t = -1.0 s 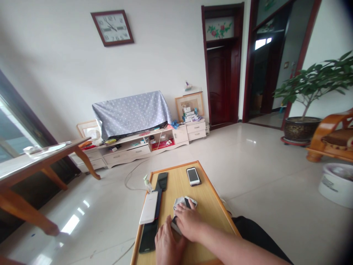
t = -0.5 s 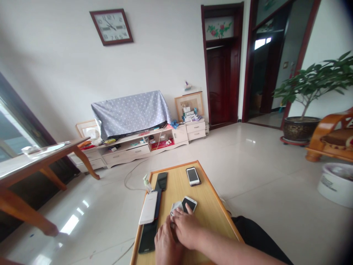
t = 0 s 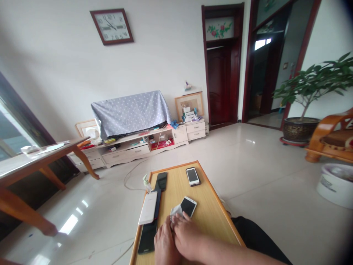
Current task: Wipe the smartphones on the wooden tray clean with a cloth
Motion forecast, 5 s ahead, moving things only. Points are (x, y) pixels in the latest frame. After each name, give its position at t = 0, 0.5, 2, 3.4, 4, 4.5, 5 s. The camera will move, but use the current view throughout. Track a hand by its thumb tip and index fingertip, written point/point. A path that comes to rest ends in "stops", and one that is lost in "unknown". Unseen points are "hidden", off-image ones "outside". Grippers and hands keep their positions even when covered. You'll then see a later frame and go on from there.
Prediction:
small white wiping cloth: (176, 212) (181, 208) (184, 211) (193, 206) (200, 199) (200, 197) (192, 209)
right hand: (174, 230)/(169, 219) (177, 225)/(173, 218) (181, 229)/(176, 221) (190, 224)/(186, 216) (195, 211)/(193, 205) (194, 211)/(192, 203) (189, 228)/(184, 221)

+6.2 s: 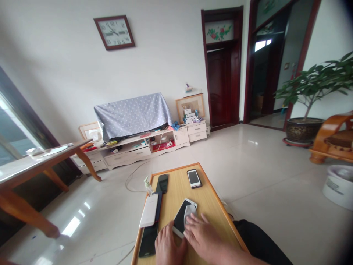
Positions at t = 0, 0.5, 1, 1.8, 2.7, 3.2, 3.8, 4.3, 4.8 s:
small white wiping cloth: (190, 212) (195, 204) (193, 201) (182, 210) (182, 205) (187, 200) (186, 201) (185, 197) (182, 201)
right hand: (187, 233)/(181, 228) (188, 222)/(186, 214) (187, 213)/(184, 207) (179, 228)/(174, 220) (178, 225)/(173, 218) (182, 214)/(178, 210) (180, 214)/(176, 211) (181, 207)/(177, 205) (178, 214)/(174, 212)

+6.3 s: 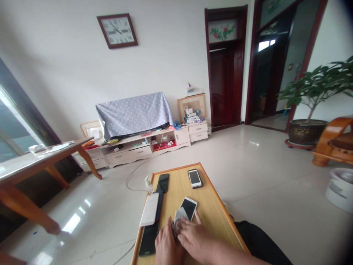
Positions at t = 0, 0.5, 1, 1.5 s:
small white wiping cloth: (180, 216) (182, 219) (189, 208) (192, 201)
right hand: (180, 234)/(173, 231) (179, 240)/(172, 231) (185, 225)/(180, 218) (188, 213)/(185, 209)

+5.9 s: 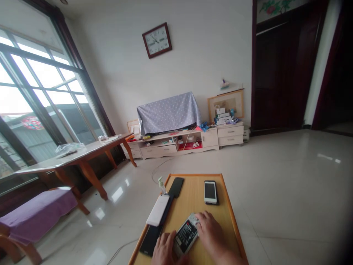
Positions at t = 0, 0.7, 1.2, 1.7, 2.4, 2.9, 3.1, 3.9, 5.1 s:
small white wiping cloth: (195, 220) (194, 223) (194, 220) (193, 217) (192, 220) (194, 219) (187, 223) (189, 224) (209, 220)
right hand: (202, 224)/(196, 219) (184, 245)/(183, 231) (184, 240)/(182, 227) (182, 234)/(181, 223) (183, 238)/(183, 225) (183, 239)/(182, 226) (180, 241)/(177, 229) (179, 250)/(177, 234) (198, 239)/(198, 225)

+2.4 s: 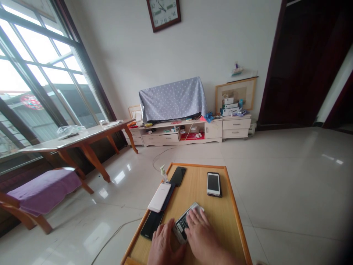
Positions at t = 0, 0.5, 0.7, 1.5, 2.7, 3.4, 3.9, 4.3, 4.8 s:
small white wiping cloth: (195, 211) (197, 210) (190, 214) (192, 216) (213, 213) (203, 223) (194, 226) (191, 220) (186, 227)
left hand: (178, 245)/(174, 222) (177, 246)/(175, 222) (178, 244)/(175, 221) (176, 245)/(175, 222) (179, 247)/(176, 222) (180, 246)/(176, 223) (179, 245)/(176, 223) (178, 247)/(176, 223) (174, 252)/(176, 224)
right hand: (185, 229)/(185, 215) (185, 229)/(184, 216) (182, 232)/(179, 219) (181, 240)/(178, 224) (201, 230)/(200, 216) (192, 246)/(192, 228) (186, 249)/(185, 234) (184, 240)/(182, 230) (177, 250)/(175, 241)

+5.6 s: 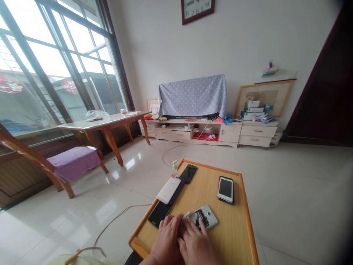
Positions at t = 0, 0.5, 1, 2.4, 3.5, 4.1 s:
small white wiping cloth: (190, 218) (193, 215) (201, 210) (212, 212) (217, 210) (221, 235)
left hand: (183, 237)/(185, 219) (182, 239)/(185, 219) (184, 243)/(185, 219) (184, 246)/(186, 220) (185, 244)/(189, 221) (190, 239)/(190, 221)
right hand: (179, 241)/(175, 226) (182, 233)/(180, 220) (188, 224)/(186, 213) (204, 220)/(206, 211) (205, 225)/(206, 209) (208, 255)/(207, 238)

